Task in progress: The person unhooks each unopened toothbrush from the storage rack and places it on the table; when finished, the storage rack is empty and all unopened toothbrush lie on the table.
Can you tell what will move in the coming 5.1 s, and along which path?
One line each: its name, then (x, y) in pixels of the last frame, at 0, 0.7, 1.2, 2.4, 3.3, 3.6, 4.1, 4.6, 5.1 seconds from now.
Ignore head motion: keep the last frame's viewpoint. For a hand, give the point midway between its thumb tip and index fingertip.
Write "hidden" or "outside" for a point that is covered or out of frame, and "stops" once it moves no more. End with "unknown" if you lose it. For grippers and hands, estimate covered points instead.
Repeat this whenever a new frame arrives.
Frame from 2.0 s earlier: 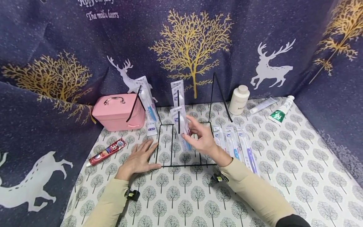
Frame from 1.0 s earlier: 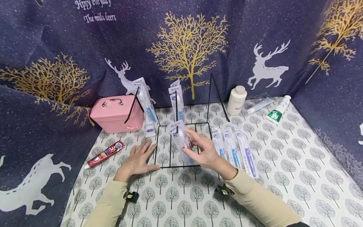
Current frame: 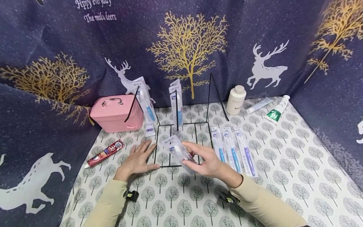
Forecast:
packaged blue toothbrush: (180, 153) (198, 152) (224, 151) (256, 147) (258, 149) (258, 150) (258, 151) (257, 151) (256, 145)
right hand: (182, 153) (202, 151) (225, 145) (255, 134) (257, 137) (256, 138) (257, 141) (256, 138) (241, 131)

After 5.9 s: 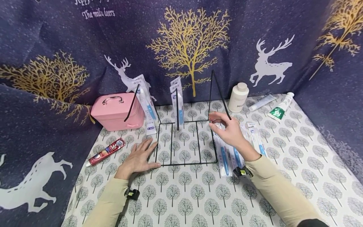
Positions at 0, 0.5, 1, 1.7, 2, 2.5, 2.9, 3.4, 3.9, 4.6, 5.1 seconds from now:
packaged blue toothbrush: (178, 105) (178, 105) (178, 105) (178, 105) (178, 106) (179, 107) (180, 110) (181, 118) (181, 128) (182, 137) (183, 143)
right hand: (210, 120) (193, 110) (184, 108) (179, 105) (179, 106) (182, 105) (183, 108) (183, 116) (184, 126) (184, 137) (186, 143)

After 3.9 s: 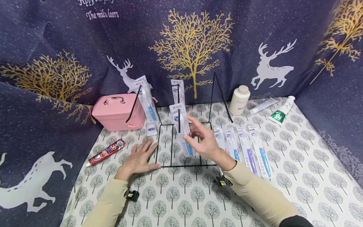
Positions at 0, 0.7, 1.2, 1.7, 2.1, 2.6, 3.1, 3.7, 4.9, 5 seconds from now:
packaged blue toothbrush: (183, 130) (183, 139) (185, 146) (184, 153) (192, 157) (214, 156) (235, 155) (256, 152) (280, 156) (280, 157)
right hand: (186, 128) (186, 139) (187, 145) (187, 152) (195, 155) (215, 150) (233, 144) (255, 139) (280, 142) (279, 142)

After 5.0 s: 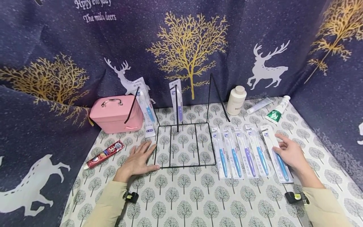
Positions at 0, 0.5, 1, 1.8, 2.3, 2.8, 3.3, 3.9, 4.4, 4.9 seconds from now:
right hand: (276, 141) (272, 142) (272, 144) (274, 146) (267, 139) (246, 131) (222, 126) (203, 117) (191, 110) (183, 104)

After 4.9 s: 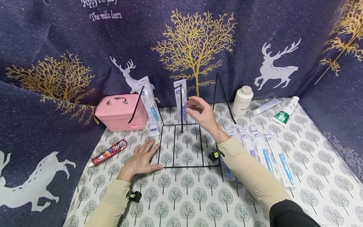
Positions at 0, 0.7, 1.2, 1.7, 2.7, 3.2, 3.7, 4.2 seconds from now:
packaged purple toothbrush: (181, 102) (181, 102) (183, 104) (184, 108) (186, 120) (187, 126) (187, 134) (187, 139)
right hand: (188, 104) (183, 104) (185, 104) (187, 106) (189, 119) (190, 126) (191, 133) (191, 140)

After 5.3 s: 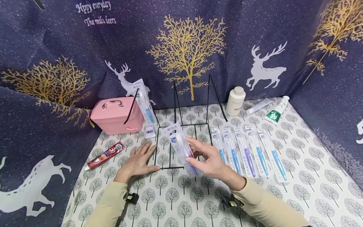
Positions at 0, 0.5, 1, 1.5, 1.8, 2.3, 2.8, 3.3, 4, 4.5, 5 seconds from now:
packaged purple toothbrush: (183, 149) (179, 158) (204, 159) (245, 145) (263, 136) (282, 135) (289, 144) (288, 153) (287, 157) (286, 157) (277, 139)
right hand: (187, 150) (184, 160) (211, 166) (252, 148) (271, 138) (287, 130) (291, 133) (285, 142) (285, 146) (287, 149) (279, 142)

